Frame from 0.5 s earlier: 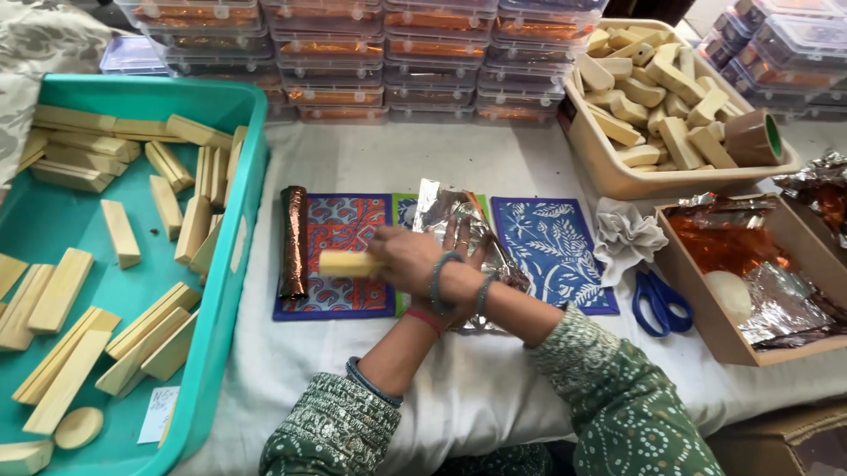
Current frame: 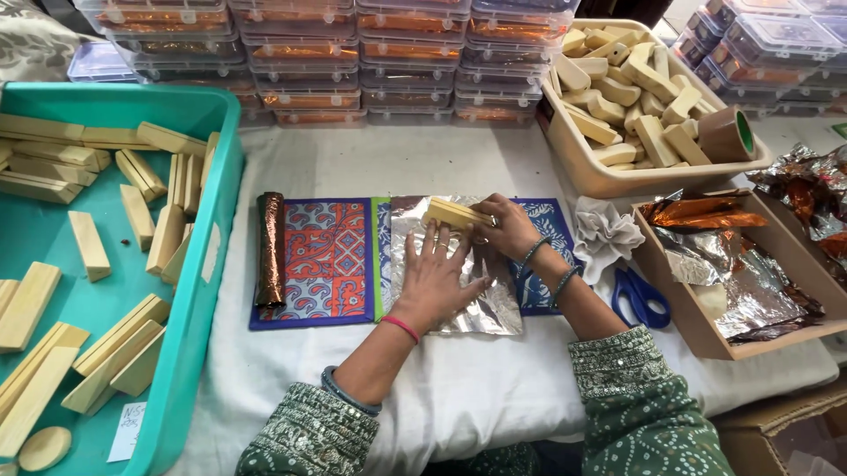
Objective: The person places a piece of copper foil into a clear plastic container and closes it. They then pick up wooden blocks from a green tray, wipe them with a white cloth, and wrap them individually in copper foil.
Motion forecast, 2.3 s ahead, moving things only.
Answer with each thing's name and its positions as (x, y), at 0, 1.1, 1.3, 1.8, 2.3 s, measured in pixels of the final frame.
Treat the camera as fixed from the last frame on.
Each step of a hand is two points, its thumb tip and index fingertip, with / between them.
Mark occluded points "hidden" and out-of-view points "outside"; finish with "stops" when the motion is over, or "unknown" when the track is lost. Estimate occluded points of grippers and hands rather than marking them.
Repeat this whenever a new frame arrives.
bundle of pale wooden blocks: (457, 214) (448, 225) (447, 224) (448, 230) (451, 234)
left hand: (491, 281)/(468, 224) (484, 292)/(454, 256) (457, 252)/(444, 234) (436, 240)/(433, 218) (437, 244)/(439, 221)
right hand: (471, 226)/(472, 207) (478, 203)/(478, 187) (474, 208)/(476, 186) stops

